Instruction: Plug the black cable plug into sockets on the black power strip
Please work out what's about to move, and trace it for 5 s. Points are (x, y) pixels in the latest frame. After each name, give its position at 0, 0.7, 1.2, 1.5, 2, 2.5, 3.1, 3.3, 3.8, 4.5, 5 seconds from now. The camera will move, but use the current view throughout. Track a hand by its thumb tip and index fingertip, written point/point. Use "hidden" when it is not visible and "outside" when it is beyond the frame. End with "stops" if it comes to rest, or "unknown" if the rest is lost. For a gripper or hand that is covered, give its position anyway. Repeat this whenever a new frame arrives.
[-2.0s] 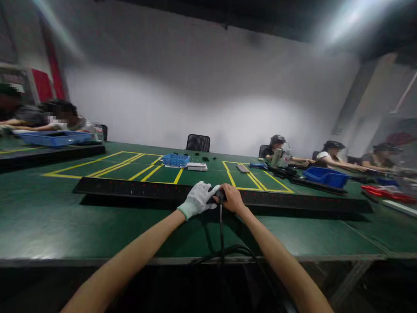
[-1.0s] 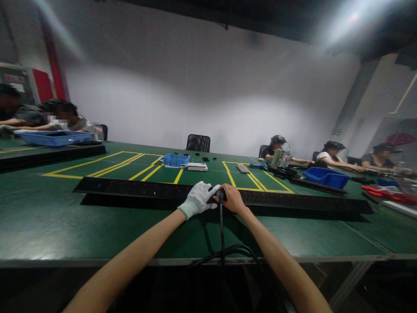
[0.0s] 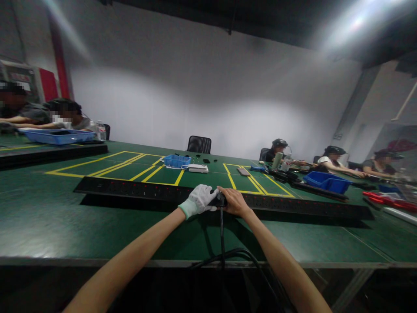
black plug with cable: (221, 199) (220, 199) (221, 199) (221, 199) (221, 198) (221, 199) (221, 199) (221, 198) (220, 198) (221, 198) (241, 188)
right hand: (219, 208)/(218, 188) (220, 207)/(218, 187) (219, 207)/(218, 188) (220, 208)/(218, 186) (219, 200)/(222, 194) (218, 201)/(221, 194) (218, 199)/(221, 193) (218, 200)/(221, 194) (219, 200)/(221, 193) (218, 200)/(219, 194) (234, 187)/(233, 181)

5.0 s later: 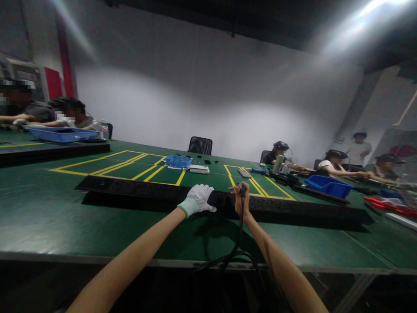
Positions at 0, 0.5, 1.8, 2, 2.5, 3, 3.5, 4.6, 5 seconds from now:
black plug with cable: (242, 190) (225, 190) (210, 196) (207, 197) (207, 197) (213, 197) (225, 199) stops
long black power strip: (218, 200) (215, 197) (213, 198) (212, 198) (213, 200) (213, 199) (220, 201) (226, 202) (226, 202)
left hand: (217, 210)/(212, 191) (209, 207)/(201, 191) (210, 207)/(201, 190) (210, 205)/(202, 190) (210, 206)/(202, 190) (209, 209)/(202, 192) (215, 210)/(212, 190) (217, 211)/(210, 194) (217, 211)/(211, 194)
right hand: (236, 188)/(235, 183) (219, 189)/(221, 187) (208, 199)/(210, 186) (209, 204)/(203, 192) (214, 208)/(205, 198) (217, 208)/(219, 190) (229, 208)/(229, 192) (221, 203)/(221, 196) (220, 201)/(222, 196)

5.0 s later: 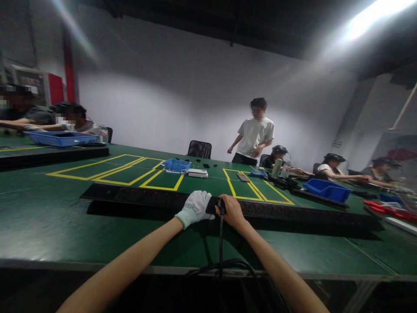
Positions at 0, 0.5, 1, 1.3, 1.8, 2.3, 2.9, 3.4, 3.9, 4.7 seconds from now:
left hand: (214, 216)/(209, 199) (214, 216)/(210, 196) (214, 216)/(212, 194) (214, 216)/(214, 192) (214, 216)/(216, 194) (214, 216)/(219, 196) stops

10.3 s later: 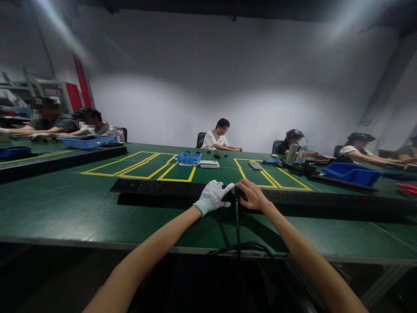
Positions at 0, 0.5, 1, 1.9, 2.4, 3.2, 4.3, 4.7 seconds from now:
black plug with cable: (237, 192) (236, 193) (249, 186) (223, 194) (225, 193) (236, 196) stops
long black power strip: (238, 196) (238, 196) (237, 195) (234, 197) (236, 196) (246, 198) stops
left hand: (230, 205)/(231, 185) (230, 205)/(229, 184) (228, 205)/(218, 188) (225, 202)/(218, 189) (224, 204)/(219, 186) (229, 205)/(232, 185) stops
right hand: (240, 198)/(234, 189) (231, 191)/(233, 189) (240, 184)/(242, 183) (220, 194)/(224, 193) (228, 202)/(230, 187) (237, 201)/(238, 187) (233, 196)/(234, 189) (233, 196)/(234, 189)

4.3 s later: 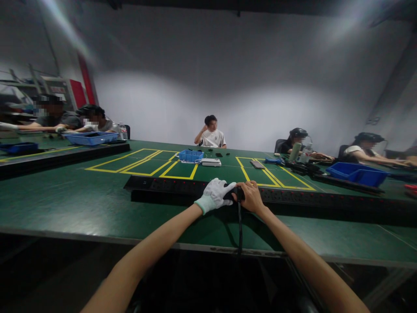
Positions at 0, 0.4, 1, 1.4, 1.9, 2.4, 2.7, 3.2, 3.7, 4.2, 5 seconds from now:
left hand: (232, 203)/(234, 184) (232, 202)/(234, 184) (233, 202)/(234, 184) (233, 202)/(234, 184) (234, 202)/(234, 184) (234, 202)/(234, 184) (234, 201)/(234, 184) (234, 200)/(234, 184) (225, 194)/(234, 184) (223, 198)/(234, 185) (223, 199)/(234, 185)

